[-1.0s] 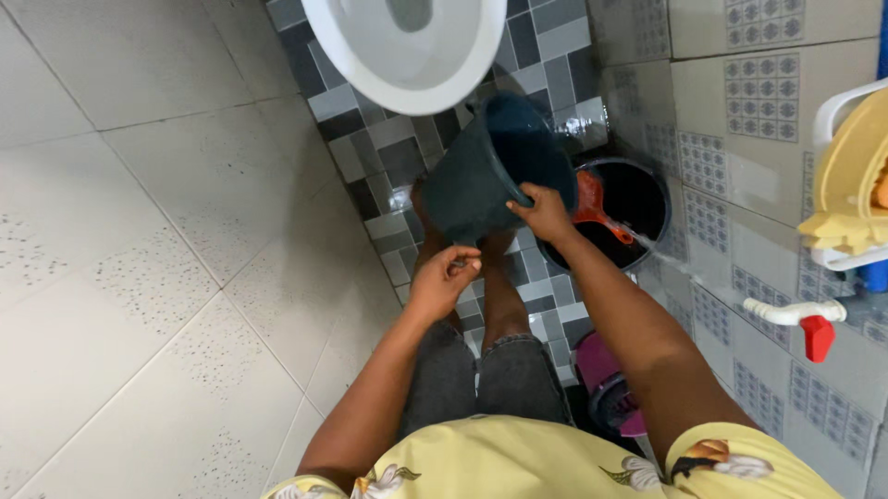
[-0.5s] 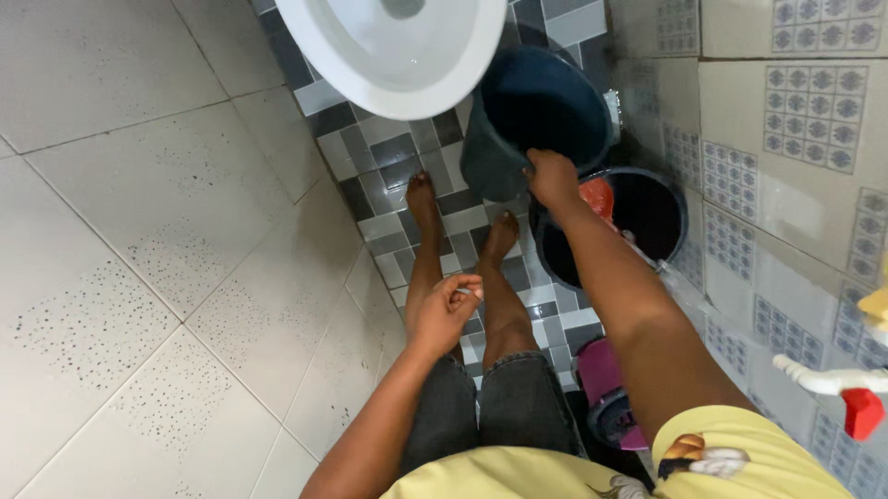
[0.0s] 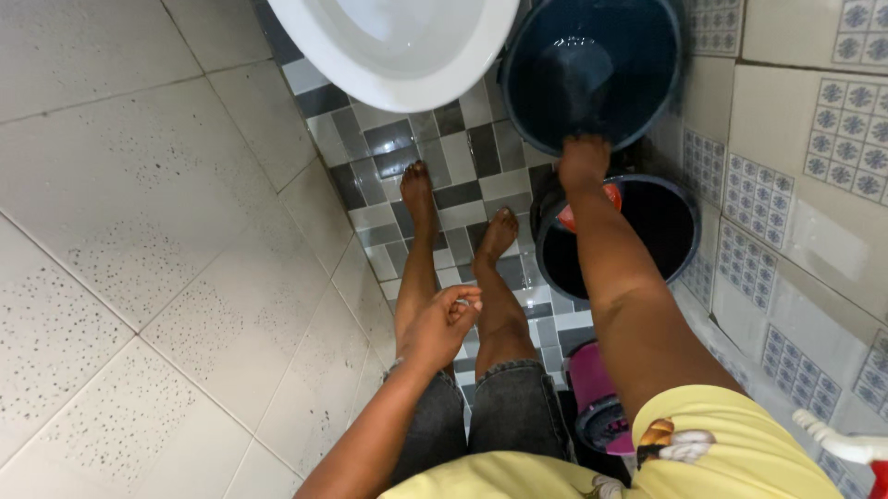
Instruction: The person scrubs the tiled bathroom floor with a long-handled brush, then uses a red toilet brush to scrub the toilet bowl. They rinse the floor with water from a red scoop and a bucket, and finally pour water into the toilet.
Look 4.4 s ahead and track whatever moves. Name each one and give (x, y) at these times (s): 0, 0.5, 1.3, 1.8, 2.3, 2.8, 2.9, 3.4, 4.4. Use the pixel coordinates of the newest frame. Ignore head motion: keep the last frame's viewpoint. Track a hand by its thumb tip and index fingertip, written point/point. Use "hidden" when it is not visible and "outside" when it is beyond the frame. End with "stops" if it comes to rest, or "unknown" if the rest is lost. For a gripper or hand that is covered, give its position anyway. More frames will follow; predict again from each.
dark blue bucket: (590, 72) (565, 107) stops
red plastic water scoop: (605, 201) (605, 201) (586, 211) (613, 210) (530, 60) (581, 58) (571, 57) outside (509, 68)
left hand: (480, 307)/(478, 294) (518, 319)/(516, 303) (521, 316)/(520, 304) (489, 323)/(487, 305) (423, 304)/(423, 284) (347, 239)/(350, 225) (342, 234)/(344, 220) (341, 223)/(344, 210) (342, 237)/(345, 223)
right hand: (569, 149)/(569, 142) (600, 222)/(603, 209) (589, 259)/(597, 250) (607, 281)/(625, 265) (540, 166)/(560, 144) (567, 178)/(583, 154) (563, 177)/(581, 153) (437, 28)/(444, 6) (508, 220)/(522, 184)

